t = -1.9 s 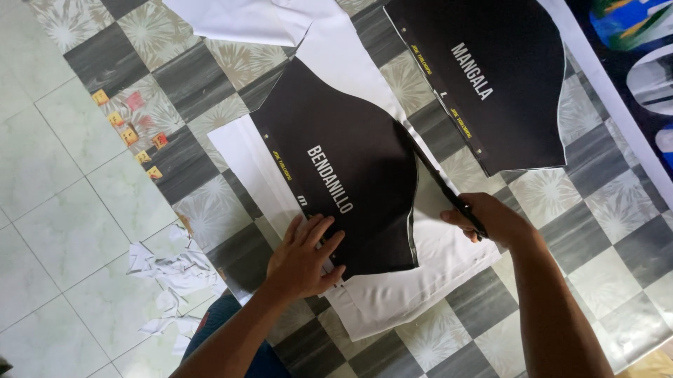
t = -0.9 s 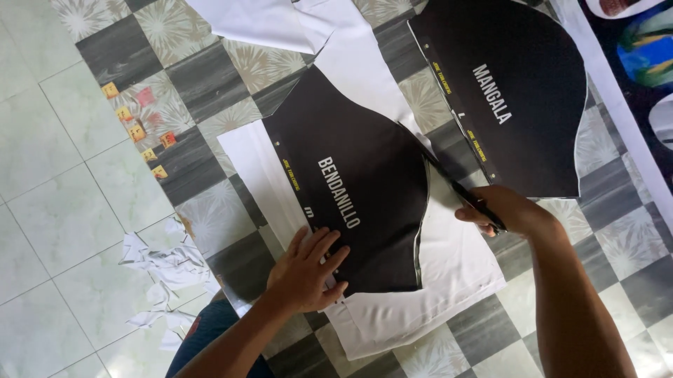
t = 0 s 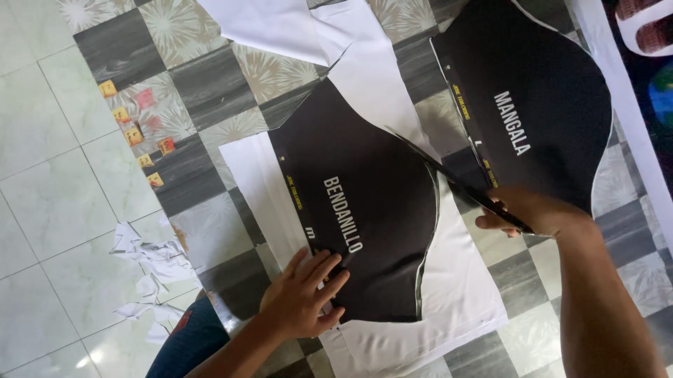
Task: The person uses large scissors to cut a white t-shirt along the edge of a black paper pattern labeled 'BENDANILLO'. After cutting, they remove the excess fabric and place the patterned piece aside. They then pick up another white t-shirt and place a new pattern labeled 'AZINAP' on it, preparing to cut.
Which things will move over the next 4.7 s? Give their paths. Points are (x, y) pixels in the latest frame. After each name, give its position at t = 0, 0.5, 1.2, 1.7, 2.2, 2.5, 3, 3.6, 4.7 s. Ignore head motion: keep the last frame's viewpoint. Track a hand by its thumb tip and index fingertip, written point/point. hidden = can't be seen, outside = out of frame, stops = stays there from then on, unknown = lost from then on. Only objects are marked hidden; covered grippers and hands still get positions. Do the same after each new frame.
large black scissors: (470, 191) (469, 182) (464, 179) (463, 174) (460, 171) (454, 169) (447, 168) (429, 174) (405, 161)
right hand: (477, 223)/(498, 224) (480, 215)/(499, 211) (481, 215)/(505, 203) (480, 209)/(498, 201) (472, 205)/(493, 200) (463, 204)/(483, 195) (451, 201)/(467, 198) (434, 210)/(449, 207) (407, 192)/(420, 198)

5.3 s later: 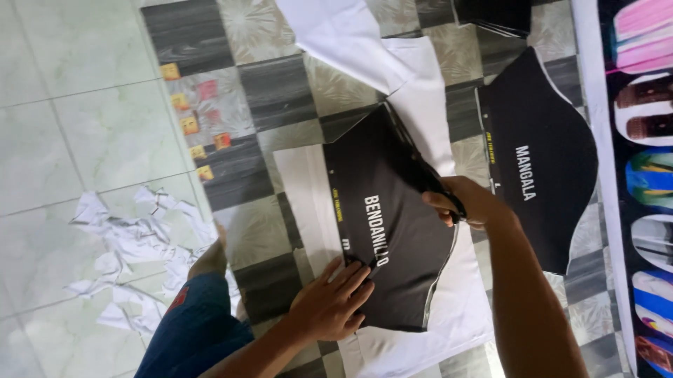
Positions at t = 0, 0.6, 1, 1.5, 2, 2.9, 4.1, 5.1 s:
large black scissors: (427, 173) (422, 292) outside outside outside outside (359, 361) (354, 330)
left hand: (364, 316)/(370, 285) (325, 315)/(325, 292) (339, 332)/(341, 320) stops
right hand: (422, 198)/(433, 202) (419, 312)/(416, 311) outside outside outside outside outside (344, 351)/(352, 362)

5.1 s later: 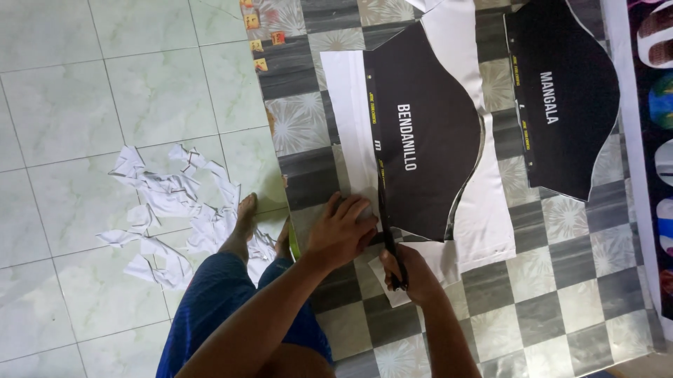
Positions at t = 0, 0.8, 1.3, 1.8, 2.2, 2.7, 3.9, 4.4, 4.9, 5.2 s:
large black scissors: (387, 233) (387, 202) (385, 186) (386, 173) (384, 160) (381, 140) (396, 294) (361, 320) (322, 349) outside
black BENDANILLO sleeve piece: (421, 135) (421, 135) (421, 135) (421, 135) (421, 135) (421, 135) (421, 135) (399, 146) (377, 152) (383, 148)
long curved white fabric scrap: (461, 57) (461, 57) (461, 57) (461, 57) (461, 57) (461, 57) (461, 57) (438, 133) (414, 216) (384, 260)
straight white fabric strip: (352, 136) (352, 136) (352, 136) (352, 136) (352, 136) (352, 136) (352, 266) (359, 241) stops
left hand: (375, 227)/(373, 222) (374, 230)/(374, 220) (375, 229)/(373, 221) (375, 229)/(374, 220) (376, 230)/(376, 220) (375, 229)/(375, 219) (343, 207)/(342, 198) (345, 106)/(361, 86) (349, 96)/(362, 89) (386, 88)/(403, 78)
right hand: (378, 250)/(383, 265) (378, 214)/(380, 233) (376, 194)/(381, 215) (373, 179)/(381, 201) (372, 164)/(381, 188) (371, 143)/(378, 167) (381, 310)/(388, 297) unknown

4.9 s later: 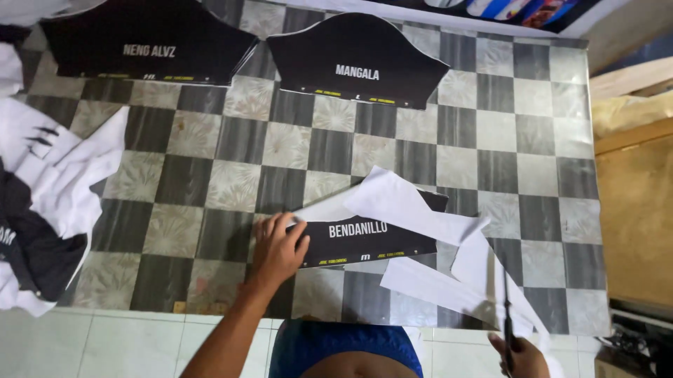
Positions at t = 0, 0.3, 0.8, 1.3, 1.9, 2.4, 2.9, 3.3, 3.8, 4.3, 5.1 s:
large black scissors: (508, 323) (565, 351) (538, 303) (532, 263) stops
black BENDANILLO sleeve piece: (359, 226) (358, 220) (362, 210) (355, 213) (400, 235) (565, 76) (515, 74) stops
long curved white fabric scrap: (421, 210) (450, 247) (458, 307) (458, 307) hidden hidden hidden hidden hidden hidden hidden
left hand: (307, 236)/(304, 223) (310, 204)/(307, 186) (311, 194)/(304, 176) (285, 257)/(281, 252) (312, 236)/(313, 231) (478, 45)/(479, 36) (447, 93)/(447, 90) (445, 112)/(438, 105) (288, 215)/(278, 196) (60, 220)/(35, 227) (205, 255)/(201, 229)
right hand: (487, 339)/(501, 352) (508, 337)/(510, 363) (514, 316)/(526, 334) (484, 264)/(485, 262) (474, 268)/(485, 269) (658, 89)/(670, 92) (558, 114)/(569, 110) (563, 133)/(572, 132) (520, 266)/(555, 264) (424, 251)/(439, 248) (249, 249)/(230, 224)

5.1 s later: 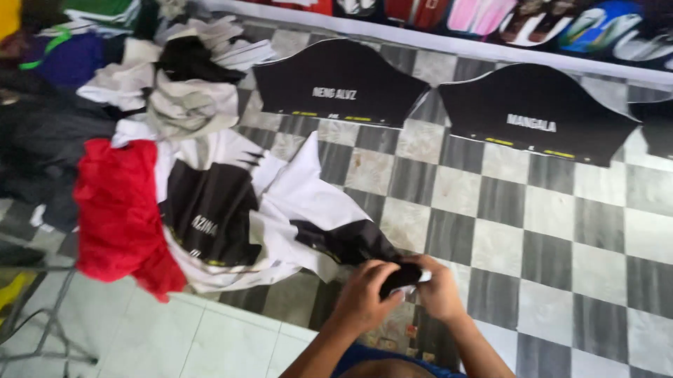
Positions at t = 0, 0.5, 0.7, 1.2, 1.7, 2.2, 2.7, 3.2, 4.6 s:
white fabric with black KRAM print: (342, 233) (438, 239) (428, 235) (526, 231) (543, 207) (513, 218) (506, 254) stops
white fabric with black AZINAP print: (213, 213) (213, 213) (213, 213) (213, 213) (213, 213) (213, 213) (213, 213) (213, 213) (250, 200)
left hand: (399, 292)/(396, 266) (344, 258)/(347, 254) (317, 228)/(320, 219) (373, 131)/(376, 128) (369, 222)/(363, 211) (382, 234)/(380, 222) (373, 283)/(366, 266) (304, 260)/(290, 242) (279, 263)/(276, 270)
right hand: (420, 289)/(403, 261) (445, 304)/(467, 278) (511, 330)/(499, 300) outside outside (607, 316)/(619, 306) (621, 369)/(633, 364) (630, 369)/(651, 363) (312, 277)/(310, 228)

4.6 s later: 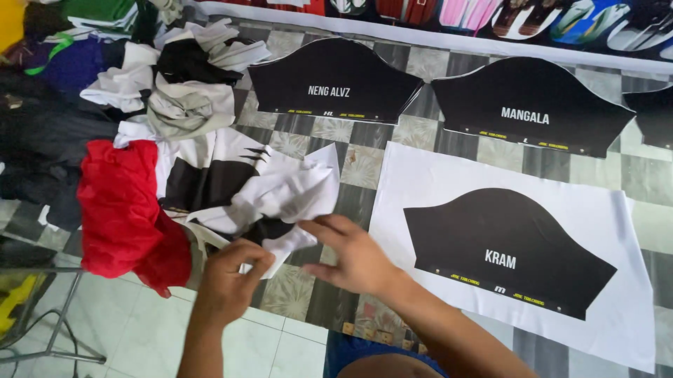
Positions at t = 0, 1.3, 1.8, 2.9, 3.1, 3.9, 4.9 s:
white fabric with black AZINAP print: (247, 200) (250, 207) (247, 210) (245, 208) (247, 210) (245, 207) (473, 235)
left hand: (271, 258)/(268, 265) (286, 247)/(291, 240) (307, 287)/(308, 282) (311, 294)/(309, 294) (312, 293)/(309, 292) (315, 283)/(316, 280) (329, 206)/(328, 194)
right hand: (303, 271)/(300, 223) (336, 287)/(333, 277) (323, 284)/(322, 278) (329, 298)/(333, 293) (328, 303)/(335, 298) (334, 284)/(335, 285) unknown

